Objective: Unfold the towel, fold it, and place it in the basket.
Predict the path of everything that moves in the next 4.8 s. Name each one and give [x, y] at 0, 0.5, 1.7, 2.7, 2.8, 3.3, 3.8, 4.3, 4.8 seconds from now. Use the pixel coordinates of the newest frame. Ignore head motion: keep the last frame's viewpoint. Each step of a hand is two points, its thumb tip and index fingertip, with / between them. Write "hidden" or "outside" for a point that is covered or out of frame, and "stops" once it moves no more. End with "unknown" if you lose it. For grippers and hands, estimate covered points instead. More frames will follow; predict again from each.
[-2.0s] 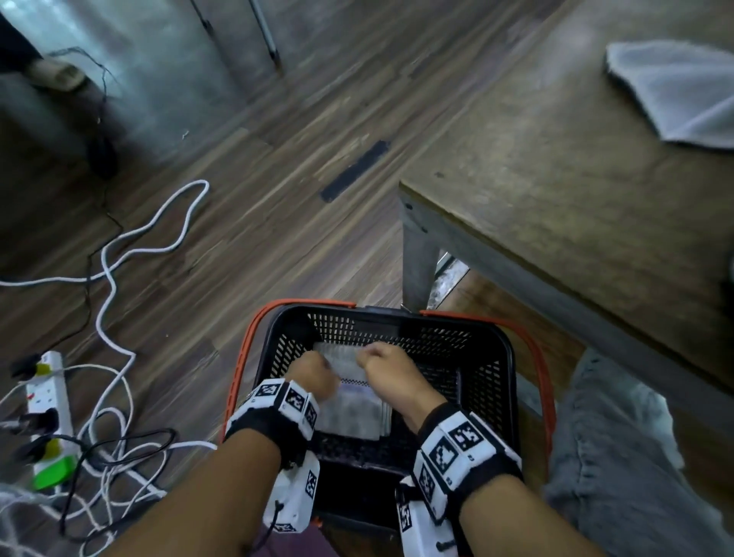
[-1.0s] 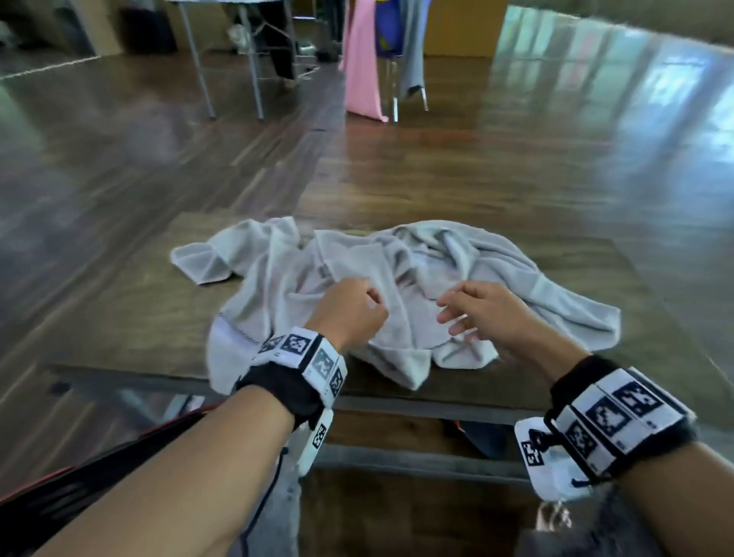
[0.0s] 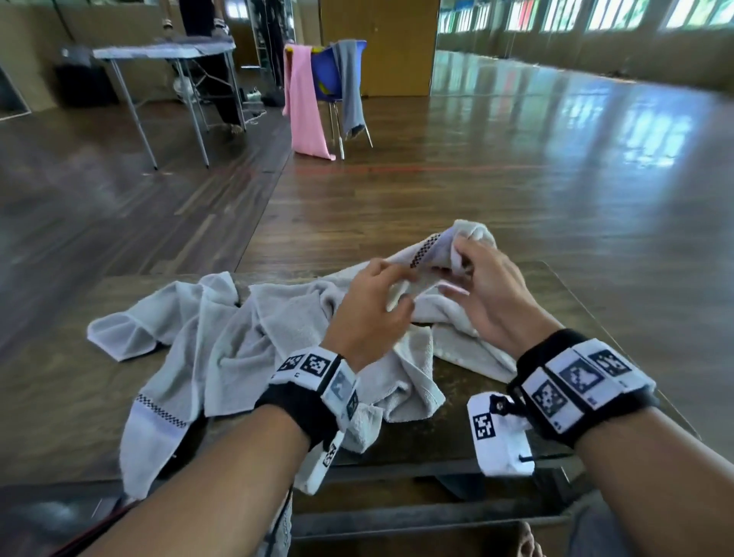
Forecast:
grey towel with checkered stripe: [419, 293] [430, 258] [427, 309] [398, 385] [396, 378] [384, 366] [410, 297] [388, 219] [386, 234]
left hand: [409, 291]/[419, 278] [392, 254]/[408, 249] [369, 183]/[364, 187] [349, 344]/[338, 354] [350, 334]/[345, 345] [367, 301]/[345, 317] [377, 256]/[348, 263] [341, 185]/[338, 192] [333, 223]/[336, 220]
right hand: [453, 243]/[445, 253] [475, 121]/[452, 159] [468, 240]/[506, 271] [469, 371]/[478, 371] [456, 357]/[460, 359] [432, 327]/[434, 332] [486, 248]/[497, 251] [462, 187]/[455, 183] [453, 219]/[450, 211]

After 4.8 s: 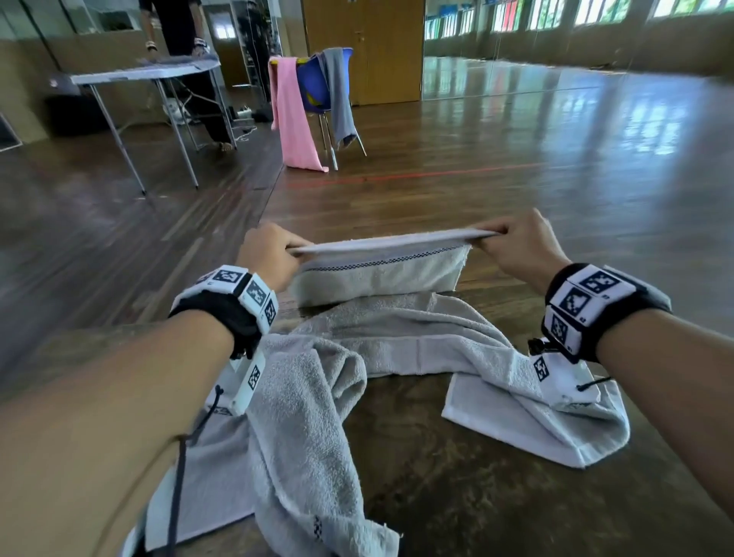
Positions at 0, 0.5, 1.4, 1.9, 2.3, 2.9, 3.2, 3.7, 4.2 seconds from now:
grey towel with checkered stripe: [384, 264] [399, 339] [450, 466] [411, 389] [415, 392] [405, 421] [491, 479] [511, 457] [518, 460]
left hand: [316, 254]/[319, 250] [298, 353]/[284, 373] [315, 421]/[293, 421] [325, 296]/[312, 311] [325, 306]/[306, 325] [324, 405]/[311, 401] [533, 409]/[509, 387] [512, 386]/[515, 404] [531, 408]/[517, 406]
right hand: [468, 239]/[463, 229] [523, 344]/[528, 372] [576, 385]/[580, 409] [473, 310]/[476, 311] [474, 312]/[487, 327] [505, 412]/[490, 400] [515, 436]/[508, 426] [533, 426]/[556, 414] [536, 408]/[544, 404]

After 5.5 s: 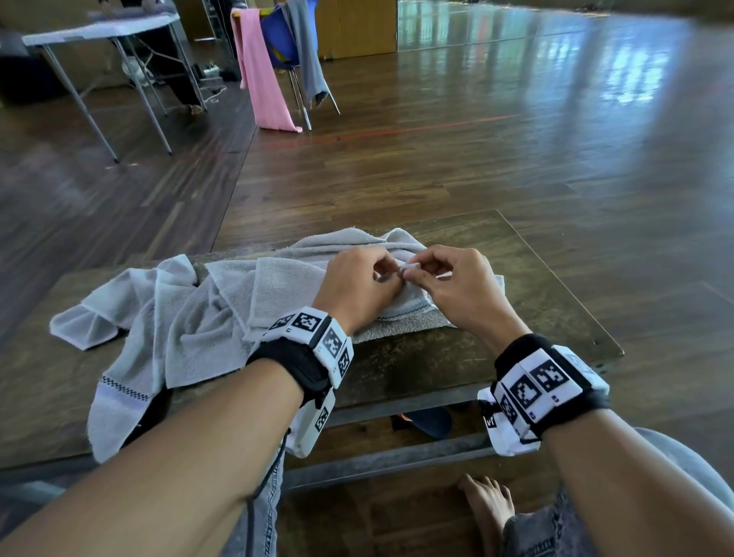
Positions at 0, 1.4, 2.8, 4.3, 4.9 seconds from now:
grey towel with checkered stripe: [404, 306] [331, 294] [342, 346] [390, 237] [413, 323]
left hand: [407, 273]/[401, 275] [251, 266]/[239, 246] [269, 315]/[256, 323] [296, 220]/[307, 212] [332, 334]/[314, 355]
right hand: [406, 272]/[408, 268] [478, 215]/[477, 214] [463, 305]/[465, 310] [514, 219]/[508, 219] [513, 337]/[526, 353]

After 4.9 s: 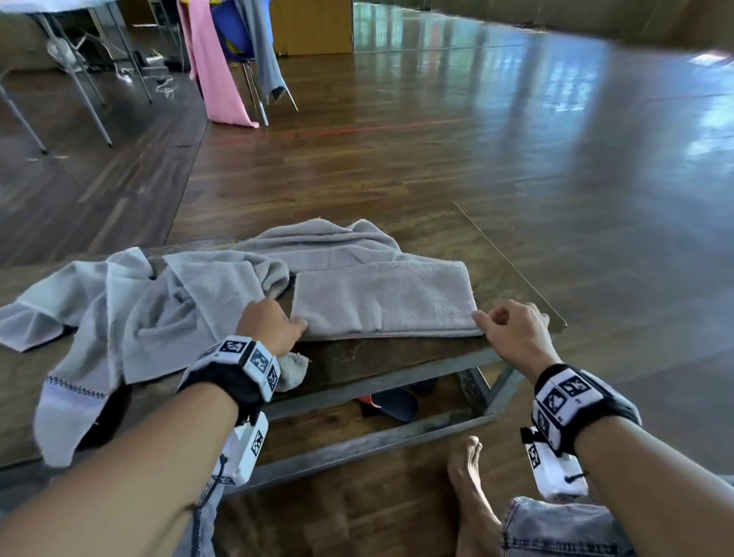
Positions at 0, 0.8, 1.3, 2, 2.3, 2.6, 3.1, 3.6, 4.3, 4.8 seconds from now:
grey towel with checkered stripe: [385, 300] [379, 306] [379, 306] [379, 306] [379, 306] [379, 306] [379, 306] [379, 306] [366, 310] [394, 313]
left hand: [303, 320]/[286, 341] [344, 318]/[340, 306] [375, 303]/[370, 285] [368, 314]/[354, 282] [359, 315]/[338, 283] [349, 318]/[327, 284] [342, 317]/[320, 284] [325, 309]/[298, 279] [306, 314]/[286, 309] [315, 291]/[301, 285]
right hand: [473, 315]/[486, 329] [447, 324]/[444, 300] [392, 311]/[390, 289] [389, 314]/[401, 279] [399, 312]/[415, 277] [404, 310]/[427, 277] [418, 309]/[452, 278] [399, 299]/[432, 265] [351, 317]/[360, 288] [398, 336]/[390, 317]

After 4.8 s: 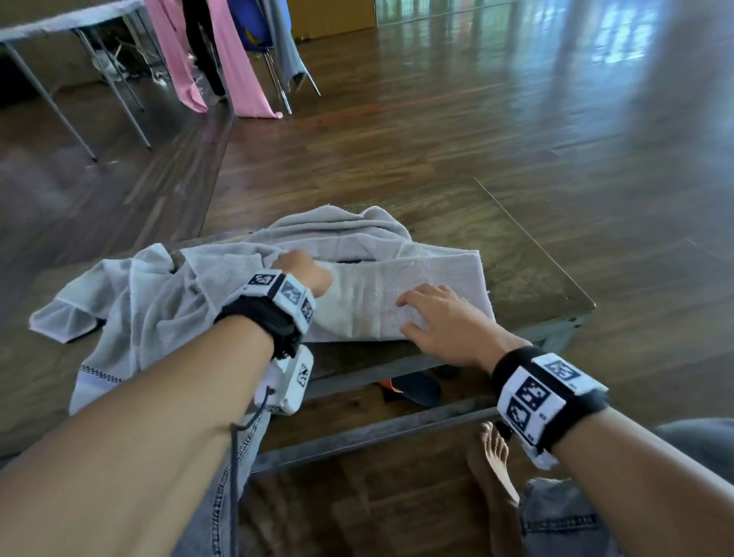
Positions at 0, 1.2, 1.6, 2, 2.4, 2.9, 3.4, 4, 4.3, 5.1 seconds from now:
grey towel with checkered stripe: [388, 299] [433, 286] [443, 286] [444, 288] [442, 290] [442, 290] [447, 289] [436, 290] stops
left hand: [317, 278]/[305, 272] [450, 293]/[438, 265] [465, 329]/[451, 272] [468, 341]/[462, 278] [464, 341]/[463, 284] [475, 326]/[476, 297] [490, 316]/[498, 304] [448, 283]/[449, 258] [440, 282]/[442, 256] [418, 288]/[416, 255]
right hand: [401, 321]/[395, 302] [447, 271]/[440, 279] [477, 295]/[479, 284] [484, 297]/[494, 296] [482, 292]/[494, 282] [505, 289]/[494, 292] [490, 291]/[495, 307] [454, 282]/[450, 255] [447, 281]/[463, 251] [446, 283]/[472, 251]

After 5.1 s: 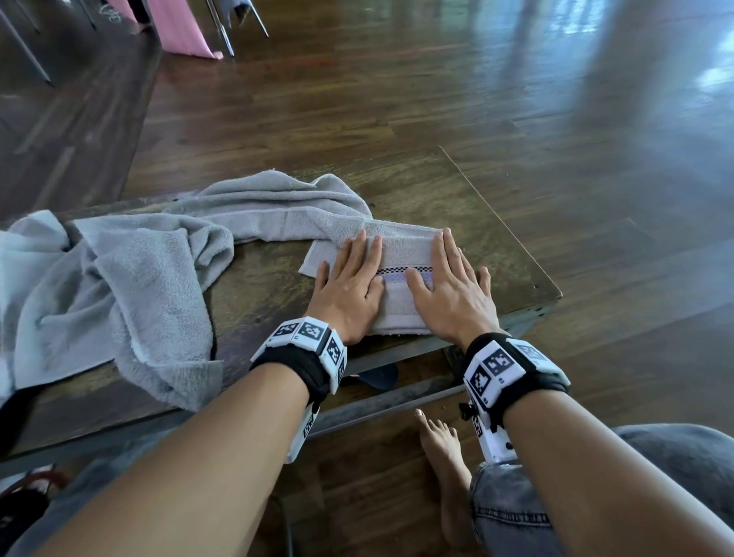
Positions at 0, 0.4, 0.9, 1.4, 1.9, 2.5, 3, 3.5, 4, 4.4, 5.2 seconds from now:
grey towel with checkered stripe: [398, 283] [398, 283] [397, 281] [372, 260] outside outside outside outside outside outside hidden
left hand: [379, 275]/[377, 236] [365, 277]/[365, 232] [384, 251]/[352, 276] [344, 212]/[341, 228] outside outside outside outside outside outside [264, 259]/[262, 249]
right hand: [410, 269]/[439, 233] [410, 269]/[441, 233] [409, 270]/[444, 228] [415, 208]/[451, 201] [48, 297]/[43, 219] outside outside/[59, 535] outside/[69, 531] outside outside [304, 240]/[304, 243]

